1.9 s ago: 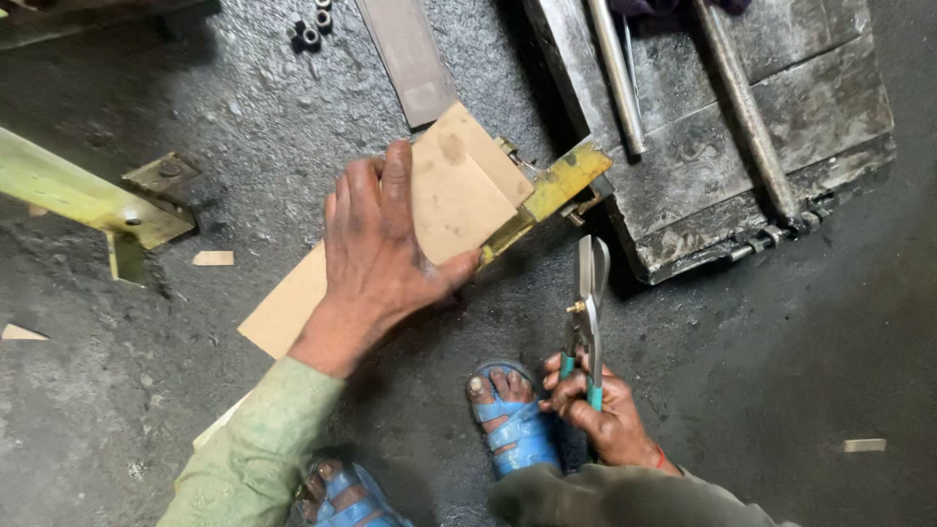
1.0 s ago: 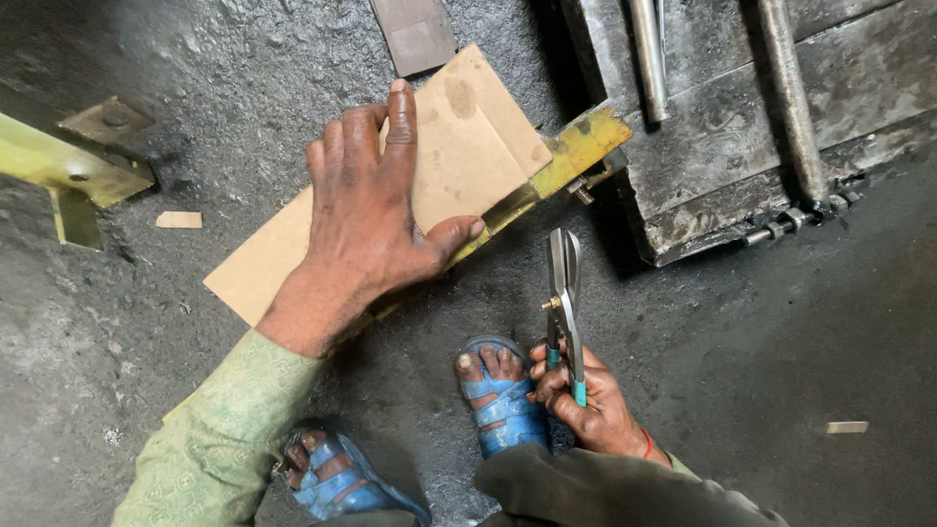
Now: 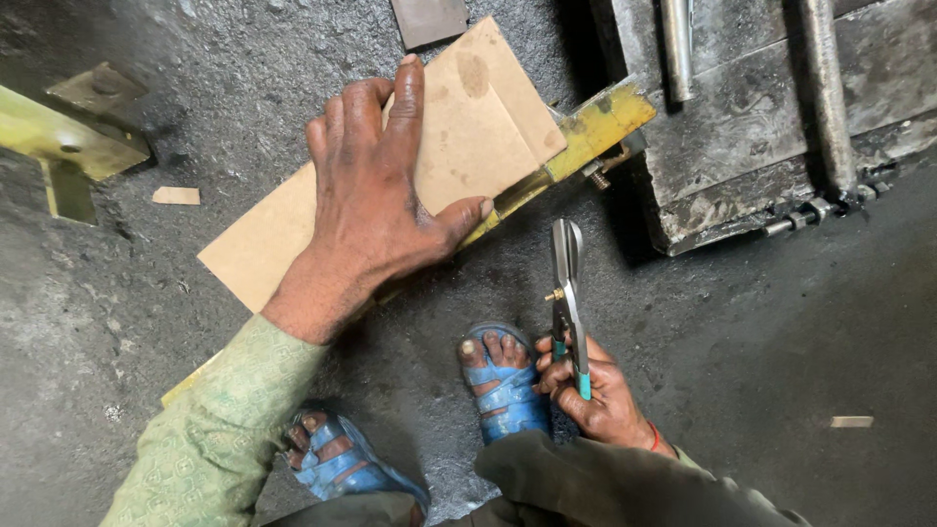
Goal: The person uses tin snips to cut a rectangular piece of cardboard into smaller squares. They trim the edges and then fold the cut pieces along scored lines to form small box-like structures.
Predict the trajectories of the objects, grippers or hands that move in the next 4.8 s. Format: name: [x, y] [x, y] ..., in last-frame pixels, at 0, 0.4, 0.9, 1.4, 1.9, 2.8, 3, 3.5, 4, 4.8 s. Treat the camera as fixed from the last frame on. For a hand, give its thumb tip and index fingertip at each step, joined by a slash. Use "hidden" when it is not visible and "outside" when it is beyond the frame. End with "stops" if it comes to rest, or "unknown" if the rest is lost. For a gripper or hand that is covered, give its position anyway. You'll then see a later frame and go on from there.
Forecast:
tin snips with teal handles: [568, 299] [563, 310] [524, 289] [499, 282] [497, 282] [499, 286] [501, 283] [501, 274] [489, 284] [493, 293]
long folded cardboard strip: [384, 176] [381, 176] [346, 188] [314, 215] [299, 221] [332, 245] [346, 252] [345, 230] [327, 201] [330, 210]
left hand: [475, 208]/[405, 64] [476, 207]/[403, 68] [477, 203]/[383, 61] [450, 241]/[376, 87] [443, 241]/[378, 90] [441, 296]/[410, 125] [448, 302]/[420, 141] [444, 276]/[372, 130] [435, 265]/[348, 91] [451, 280]/[363, 100]
right hand: [551, 394]/[546, 389] [561, 394]/[555, 390] [538, 393]/[528, 386] [504, 386]/[491, 376] [494, 367]/[489, 370] [508, 369]/[502, 370] [507, 367]/[504, 369] [508, 360]/[504, 364] [501, 382]/[493, 377] [494, 381]/[487, 383]

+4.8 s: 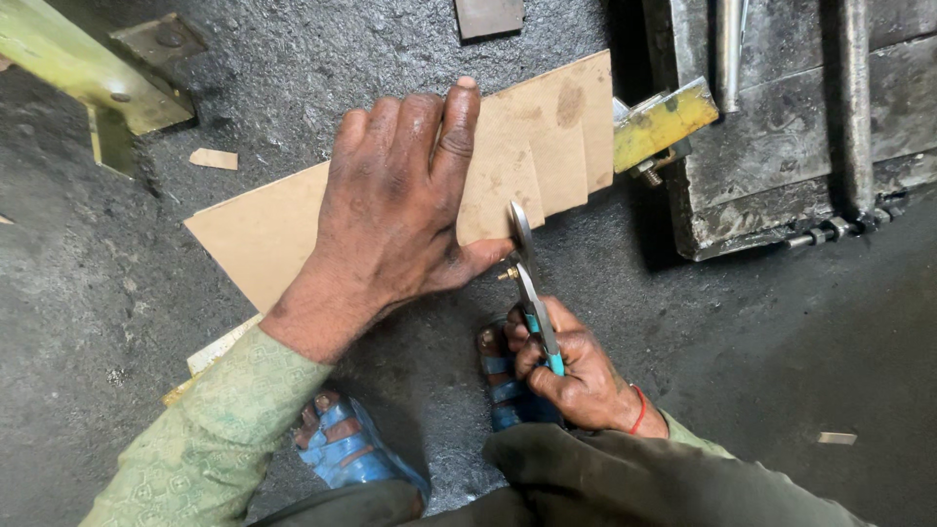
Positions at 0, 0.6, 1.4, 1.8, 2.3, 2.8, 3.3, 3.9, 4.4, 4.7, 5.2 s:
tin snips with teal handles: [533, 288] [526, 285] [536, 285] [542, 292] [547, 273] [521, 266] [500, 296] [510, 309] [521, 313] [524, 307] [537, 323]
long folded cardboard strip: [407, 187] [417, 188] [443, 206] [451, 238] [462, 259] [491, 305] [422, 355] [440, 353] [451, 362] [451, 362] [438, 410]
left hand: [510, 268]/[460, 83] [528, 259]/[462, 88] [543, 279]/[494, 114] [549, 314]/[509, 141] [553, 324]/[524, 156] [541, 282]/[504, 66] [486, 321]/[518, 233] [488, 337]/[539, 246] [503, 350]/[555, 239] [508, 351]/[572, 240] [521, 367]/[580, 233]
right hand: [529, 375]/[522, 376] [527, 362]/[527, 363] [533, 361]/[531, 367] [535, 369]/[534, 373] [539, 352]/[538, 357] [548, 353]/[543, 348] [548, 368]/[532, 357] [556, 379]/[554, 374] [585, 380]/[541, 337] [586, 370]/[539, 342] [584, 396]/[579, 392]

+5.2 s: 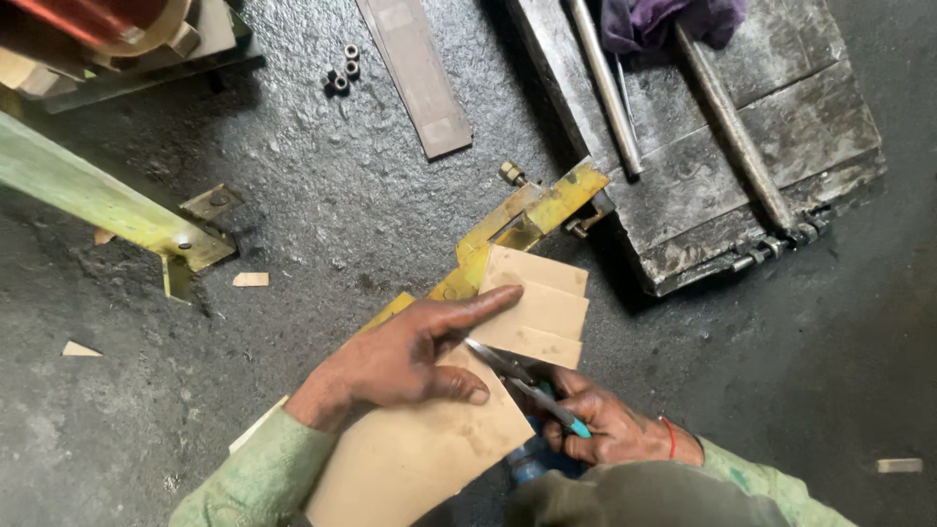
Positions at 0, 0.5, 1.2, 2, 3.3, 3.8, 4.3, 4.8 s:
tin snips with teal handles: [520, 381] [537, 375] [789, 258] [541, 318] [504, 286] [508, 278] [524, 211] [529, 210]
long folded cardboard strip: [419, 445] [425, 432] [511, 418] [427, 438] [471, 475] [436, 434] [377, 381] [384, 323]
stack of cut cardboard squares: [533, 307] [539, 272] [696, 234] [702, 216] stops
left hand: [485, 403]/[518, 290] [481, 394]/[498, 265] [544, 380]/[576, 270] [499, 293]/[490, 363] [485, 305]/[527, 357] [450, 248]/[471, 311] [485, 281]/[449, 262] [467, 367]/[375, 217]
right hand: [572, 445]/[565, 440] [573, 439]/[551, 421] [727, 272]/[706, 277] [602, 430]/[577, 437] [520, 304]/[530, 302] [577, 445]/[559, 447] [500, 390]/[491, 371] [480, 339]/[475, 364]

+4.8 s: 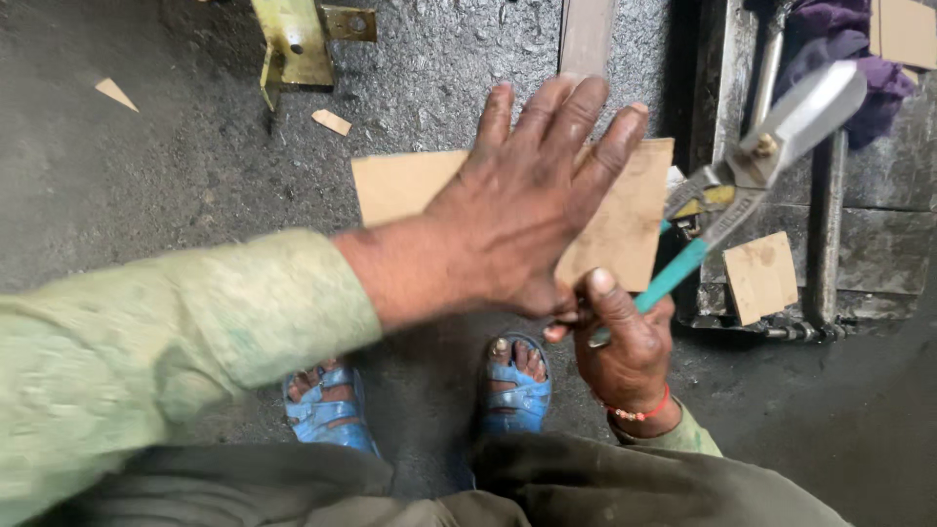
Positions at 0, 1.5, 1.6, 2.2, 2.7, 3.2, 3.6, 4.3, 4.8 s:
tin snips with teal handles: [747, 176] [574, 314] [574, 315] [550, 312] [549, 302] [540, 307] stops
long folded cardboard strip: [515, 220] [431, 191] [434, 190] [440, 181] [453, 183] [465, 182] [464, 184] [459, 206] [468, 221]
left hand: [572, 299]/[618, 104] [506, 243]/[488, 126] [510, 244]/[491, 124] [521, 233]/[501, 102] [528, 242]/[516, 111] [538, 247]/[527, 115] [539, 248]/[524, 118] [528, 260]/[533, 139] [546, 287]/[540, 155]
right hand: [606, 277]/[575, 300] [586, 412]/[565, 388] [588, 415]/[566, 389] [567, 422]/[541, 400] [558, 419]/[529, 396] [544, 406]/[539, 397] [550, 407]/[544, 400] [542, 409]/[539, 406] [543, 406]/[534, 400]

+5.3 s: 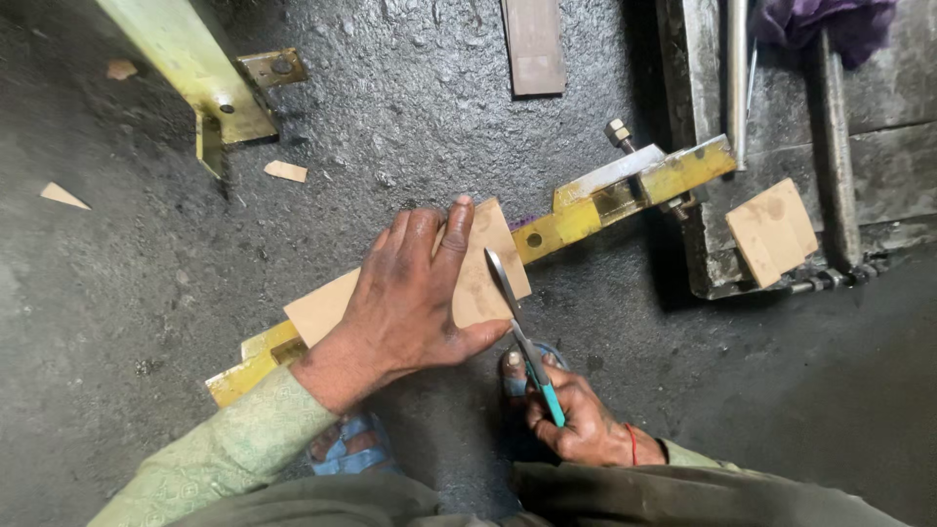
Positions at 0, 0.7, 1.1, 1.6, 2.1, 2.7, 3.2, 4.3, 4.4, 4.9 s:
tin snips with teal handles: [521, 334] [547, 327] [593, 303] [571, 301] [566, 300] [567, 300] [546, 308] [538, 307] [555, 301] [562, 306]
long folded cardboard strip: [410, 285] [352, 244] [391, 263] [398, 257] [393, 260] [385, 251] stops
left hand: [502, 332]/[462, 198] [434, 289]/[366, 170] [456, 316]/[406, 192] [451, 325]/[409, 196] [449, 326]/[408, 197] [443, 314]/[393, 188] [443, 318]/[400, 186] [429, 302]/[398, 190] stops
right hand: [542, 429]/[538, 426] [560, 432]/[544, 424] [562, 421]/[559, 428] [558, 422]/[551, 422] [557, 422]/[554, 421] [551, 422]/[551, 420] [551, 430]/[541, 425] stops

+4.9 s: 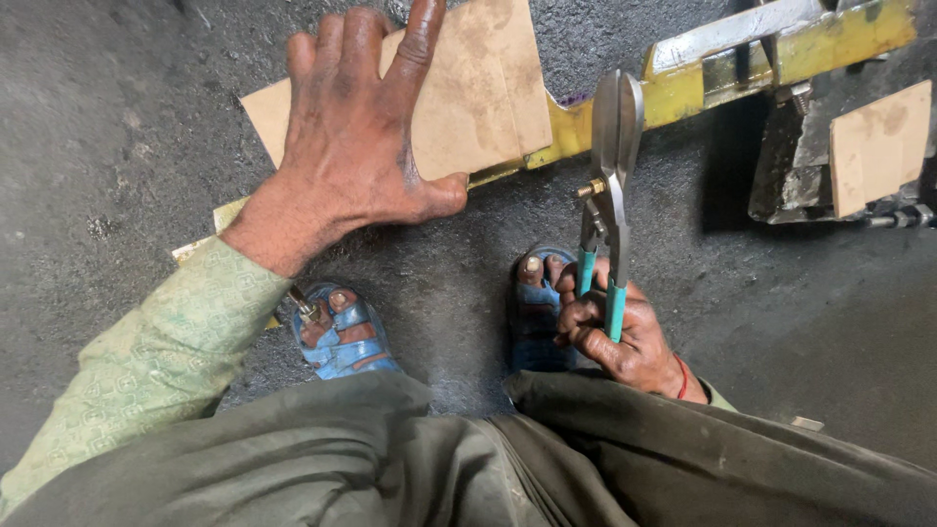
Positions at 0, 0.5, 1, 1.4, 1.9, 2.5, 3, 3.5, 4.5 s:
tin snips with teal handles: [611, 199] [576, 226] [524, 205] [522, 208] [517, 219] [535, 216] [529, 219] [537, 210] [528, 221]
long folded cardboard strip: [401, 100] [389, 33] [385, 3] [405, 22] [422, 40] [468, 67] [468, 85] [479, 100] [454, 33]
left hand: [445, 178]/[428, 2] [460, 133]/outside [487, 112]/outside [488, 127]/outside [497, 148]/outside [476, 178]/outside [485, 184]/outside [489, 205]/outside [499, 168]/outside
right hand: [571, 333]/[564, 331] [572, 348]/[562, 339] [538, 340]/[518, 325] [545, 352]/[507, 319] [531, 342]/[532, 328] [538, 330]/[530, 329] [528, 323]/[537, 322] [526, 323]/[535, 323] [535, 351]/[526, 338]

